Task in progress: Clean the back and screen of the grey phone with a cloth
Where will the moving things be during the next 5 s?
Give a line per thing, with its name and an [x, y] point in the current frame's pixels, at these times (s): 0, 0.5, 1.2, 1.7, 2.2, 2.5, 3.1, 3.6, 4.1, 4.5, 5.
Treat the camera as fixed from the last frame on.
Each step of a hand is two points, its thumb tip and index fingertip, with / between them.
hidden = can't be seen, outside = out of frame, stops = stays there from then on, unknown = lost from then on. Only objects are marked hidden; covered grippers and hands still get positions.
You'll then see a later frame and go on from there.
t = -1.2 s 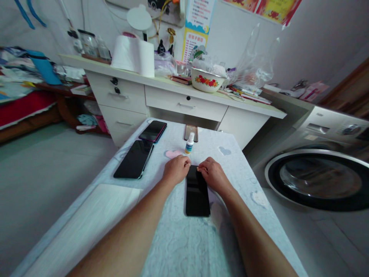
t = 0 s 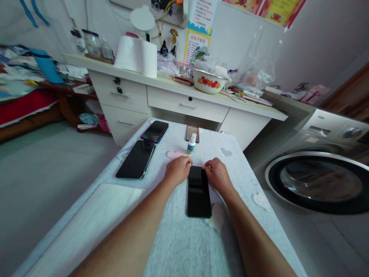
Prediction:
small orange cloth: [204, 168] [194, 167] [189, 182] [191, 178] [192, 171] [190, 180] [191, 196] [192, 214] [196, 184] [196, 198] [197, 220]
right hand: [206, 166]/[203, 168] [196, 165]/[193, 168] [192, 182]/[188, 186] [194, 176]/[190, 180] [194, 170]/[192, 171] [191, 180]/[189, 183] [192, 208]/[189, 215] [197, 214]/[191, 219] [197, 185]/[194, 187] [192, 209]/[189, 215] [203, 219]/[198, 224]

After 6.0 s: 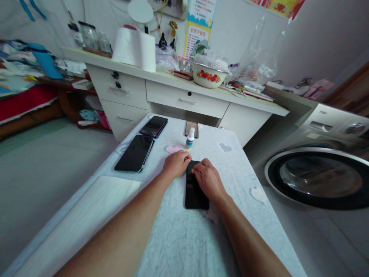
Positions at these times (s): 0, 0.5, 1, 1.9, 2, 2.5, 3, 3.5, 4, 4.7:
small orange cloth: [193, 171] [188, 195] [195, 207] [196, 168] [196, 171] [198, 205] [204, 201] [202, 178] [200, 162] [194, 179]
right hand: [195, 170]/[192, 173] [191, 194]/[187, 198] [197, 207]/[195, 210] [198, 167]/[195, 168] [196, 170]/[193, 170] [203, 204]/[198, 210] [205, 201]/[205, 201] [202, 176]/[203, 177] [202, 161]/[200, 162] [197, 179]/[193, 180]

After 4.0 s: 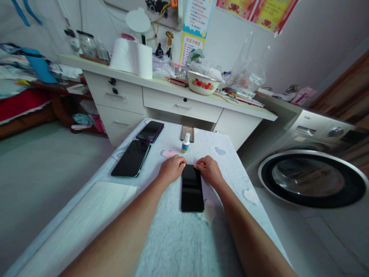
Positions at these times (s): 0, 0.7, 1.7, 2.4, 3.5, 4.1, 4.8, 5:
small orange cloth: [195, 166] [189, 182] [203, 200] [206, 178] [215, 184] stops
folded white paper towel: [86, 226] [86, 226] [86, 226] [86, 226] [93, 234] [91, 237] [79, 236] [79, 237]
left hand: [184, 164]/[186, 166] [183, 164]/[185, 166] [182, 163]/[185, 164] [181, 162]/[184, 164] [111, 221]/[109, 199] [110, 220]/[108, 199] [86, 207]/[90, 198] [85, 207]/[91, 196]
right hand: [197, 165]/[196, 166] [192, 182]/[189, 184] [205, 200]/[205, 200] [209, 176]/[204, 177] [230, 175]/[224, 169] [136, 223]/[129, 228] [119, 223]/[110, 215] [104, 229]/[100, 212]

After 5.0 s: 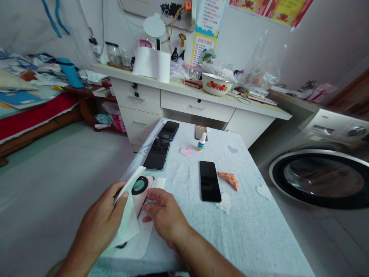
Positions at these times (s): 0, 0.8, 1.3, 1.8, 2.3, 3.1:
pink phone with round camera: [137, 204] [146, 194] [170, 195] [202, 207] [204, 210] [196, 201]
left hand: [129, 192]/[130, 184] [128, 191]/[131, 185] [142, 204]/[141, 190] [172, 199]/[172, 179] [193, 174]/[196, 176] [187, 172]/[201, 177]
right hand: [145, 209]/[140, 196] [143, 192]/[144, 193] [184, 180]/[186, 185] [195, 188]/[187, 187] [196, 185]/[183, 196] [198, 209]/[195, 187]

